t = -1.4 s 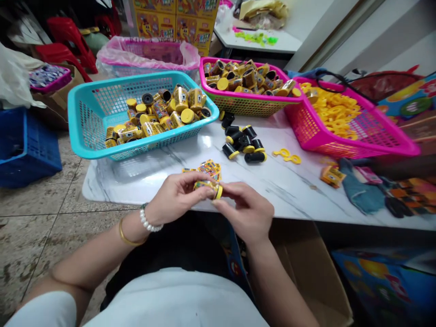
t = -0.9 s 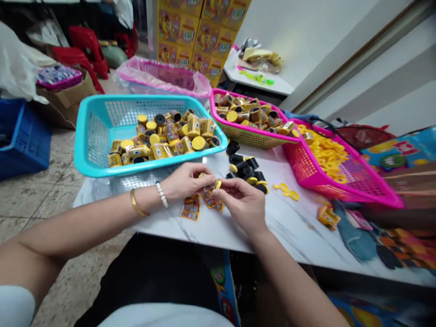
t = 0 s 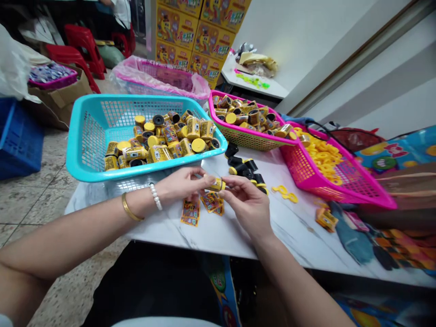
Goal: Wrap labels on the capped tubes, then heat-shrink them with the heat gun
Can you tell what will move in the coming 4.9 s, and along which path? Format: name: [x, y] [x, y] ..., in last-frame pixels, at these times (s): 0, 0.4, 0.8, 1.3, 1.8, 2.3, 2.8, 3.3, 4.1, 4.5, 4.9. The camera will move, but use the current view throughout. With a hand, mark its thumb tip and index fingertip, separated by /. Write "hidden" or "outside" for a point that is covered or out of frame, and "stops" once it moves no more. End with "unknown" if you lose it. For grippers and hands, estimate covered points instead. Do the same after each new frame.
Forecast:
yellow-capped black tube with label: [215, 184] [208, 176] [212, 177] [214, 185] [212, 185] [211, 187] [213, 188] [212, 185] [215, 138] stops
yellow printed label sleeve: hidden hidden hidden hidden hidden hidden hidden hidden hidden [200, 193] [212, 180]
left hand: [223, 181]/[211, 185] [223, 183]/[210, 179] [218, 171]/[208, 183] [222, 180]/[214, 179] [220, 171]/[207, 185] [219, 169]/[208, 187] [220, 176]/[211, 189] [215, 166]/[213, 187] [203, 198]/[198, 192] [202, 186]/[201, 190] [214, 183]/[206, 182]
right hand: [220, 191]/[224, 181] [216, 173]/[215, 177] [219, 181]/[218, 171] [222, 176]/[210, 171] [221, 184]/[218, 180] [217, 190]/[216, 183] [215, 192]/[216, 183] [217, 188]/[218, 177] [226, 174]/[223, 179] [216, 177]/[219, 190] [217, 176]/[220, 176]

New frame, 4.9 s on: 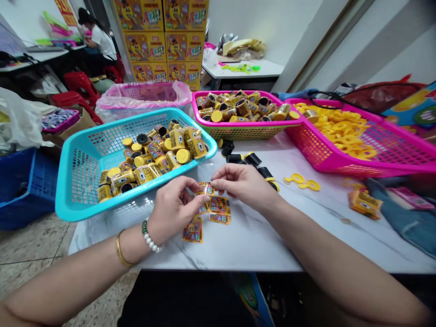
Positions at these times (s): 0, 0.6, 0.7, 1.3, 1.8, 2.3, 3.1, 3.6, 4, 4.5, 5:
yellow printed label sleeve: [206, 190] [215, 213] [216, 217] [227, 245] [218, 204] [209, 201] [208, 181] [203, 186] [208, 194] [206, 191] [200, 189]
black tube with yellow cap: hidden hidden hidden hidden hidden hidden hidden hidden [249, 174] [236, 163] [219, 191]
left hand: [206, 194]/[199, 193] [205, 191]/[196, 197] [206, 206]/[194, 207] [208, 207]/[201, 207] [211, 213]/[218, 215] [208, 209]/[214, 214] [208, 188]/[203, 193] [210, 187]/[201, 192] [209, 190]/[202, 191] [205, 188]/[203, 189] [200, 184]/[198, 188]
right hand: [207, 186]/[213, 185] [249, 201]/[231, 191] [258, 201]/[239, 184] [209, 185]/[209, 190] [208, 183]/[217, 200] [210, 198]/[213, 207] [209, 183]/[216, 200] [206, 192]/[215, 206] [244, 176]/[249, 171] [231, 171]/[225, 151] [218, 199]/[205, 172]

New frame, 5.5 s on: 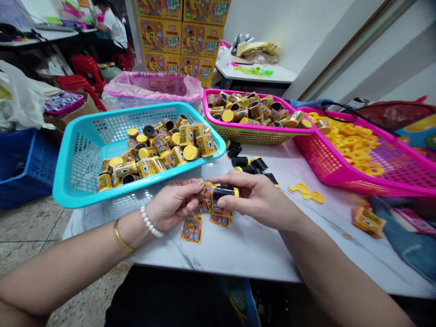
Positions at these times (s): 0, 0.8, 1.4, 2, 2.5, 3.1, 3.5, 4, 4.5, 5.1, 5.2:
yellow printed label sleeve: [207, 191] [205, 190] [202, 191] [201, 192] [208, 204] [210, 198] [206, 198] [205, 197] [208, 175] hidden hidden
black tube with yellow cap: [225, 193] [221, 190] [208, 191] [207, 192] [212, 205] [215, 200] [208, 199] [206, 198] [210, 176] hidden hidden
left hand: [208, 184]/[203, 189] [216, 189]/[208, 195] [211, 188]/[208, 190] [209, 186]/[208, 197] [212, 186]/[209, 206] [214, 194]/[210, 202] [210, 187]/[209, 194] [209, 178]/[209, 203] [199, 169]/[203, 191] [197, 195]/[194, 197] [198, 195]/[194, 197]
right hand: [216, 199]/[207, 180] [219, 199]/[210, 179] [217, 197]/[210, 188] [215, 198]/[207, 181] [217, 206]/[213, 197] [220, 203]/[216, 191] [216, 208]/[209, 192] [210, 201]/[209, 189] [213, 183]/[217, 172] [223, 181]/[221, 183] [222, 182]/[219, 183]

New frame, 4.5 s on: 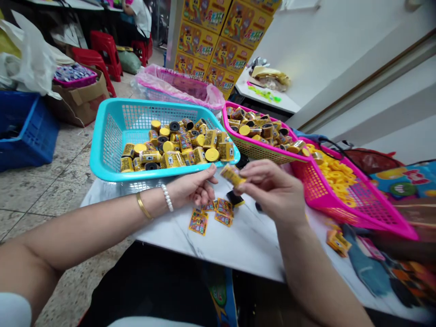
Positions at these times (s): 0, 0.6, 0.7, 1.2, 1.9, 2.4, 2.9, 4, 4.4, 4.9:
yellow printed label sleeve: hidden [208, 201] [208, 201] [228, 193] [235, 188] [231, 185] [233, 187] [218, 194] [215, 186] [216, 187]
black tube with yellow cap: hidden hidden hidden hidden hidden hidden [259, 177] [247, 182] [246, 187] [242, 191]
left hand: [217, 169]/[217, 190] [206, 193]/[203, 194] [206, 192]/[202, 194] [222, 188]/[216, 192] [230, 185]/[221, 190] [231, 186]/[221, 188] [232, 187]/[218, 184] [223, 188]/[214, 193] [211, 183]/[213, 187] [215, 183]/[215, 187]
right hand: [234, 183]/[240, 175] [239, 184]/[236, 185] [237, 184]/[233, 185] [234, 186]/[233, 200] [245, 184]/[241, 197] [242, 186]/[239, 198] [241, 187]/[242, 199] [240, 184]/[237, 177] [246, 190]/[235, 174] [235, 194]/[229, 173]

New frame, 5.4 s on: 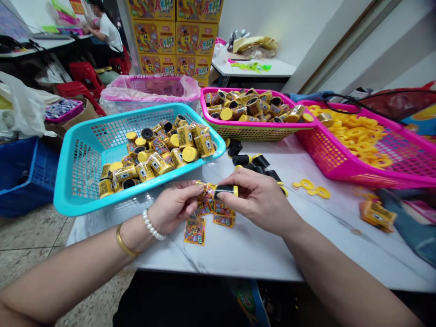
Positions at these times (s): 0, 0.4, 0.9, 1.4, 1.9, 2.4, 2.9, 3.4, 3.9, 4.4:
yellow printed label sleeve: [207, 191] [205, 191] [207, 194] [215, 193] [202, 191] [201, 190] [205, 193] [209, 201] [207, 201] [204, 199]
black tube with yellow cap: [225, 192] [224, 191] [223, 194] [228, 193] [209, 191] [207, 191] [206, 193] [209, 202] [206, 203] [204, 201]
left hand: [206, 188]/[202, 194] [206, 186]/[202, 194] [205, 186]/[202, 194] [212, 185]/[204, 191] [214, 193]/[209, 188] [216, 191]/[208, 190] [210, 186]/[209, 193] [210, 193]/[209, 199] [210, 191]/[209, 204] [210, 177]/[209, 205]
right hand: [221, 193]/[216, 191] [220, 178]/[212, 189] [217, 193]/[211, 188] [220, 180]/[227, 187] [216, 190]/[212, 182] [216, 198]/[210, 185] [210, 201]/[214, 189] [220, 207]/[215, 194] [215, 204]/[209, 192] [213, 206]/[213, 198]

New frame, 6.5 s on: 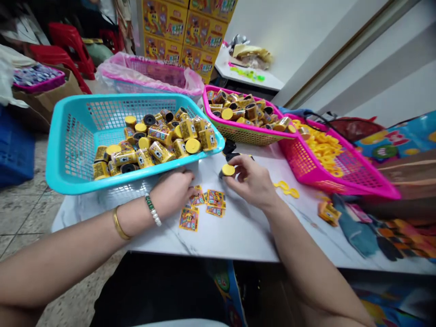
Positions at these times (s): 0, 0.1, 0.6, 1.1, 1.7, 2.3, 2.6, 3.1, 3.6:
black tube with yellow cap: [228, 172] [225, 169] [221, 172] [221, 172] [221, 172] [233, 164] [228, 173] [226, 177] [226, 180]
yellow printed label sleeve: [197, 195] [197, 195] [207, 193] [215, 183] [212, 180] [209, 180] [205, 176] [206, 177] [208, 180]
right hand: [227, 174]/[227, 165] [225, 175]/[226, 164] [227, 177]/[225, 180] [224, 177]/[222, 193] [215, 188]/[218, 199] [232, 168]/[233, 160] [233, 175]/[229, 166] [225, 179]/[226, 173] [224, 184]/[228, 177]

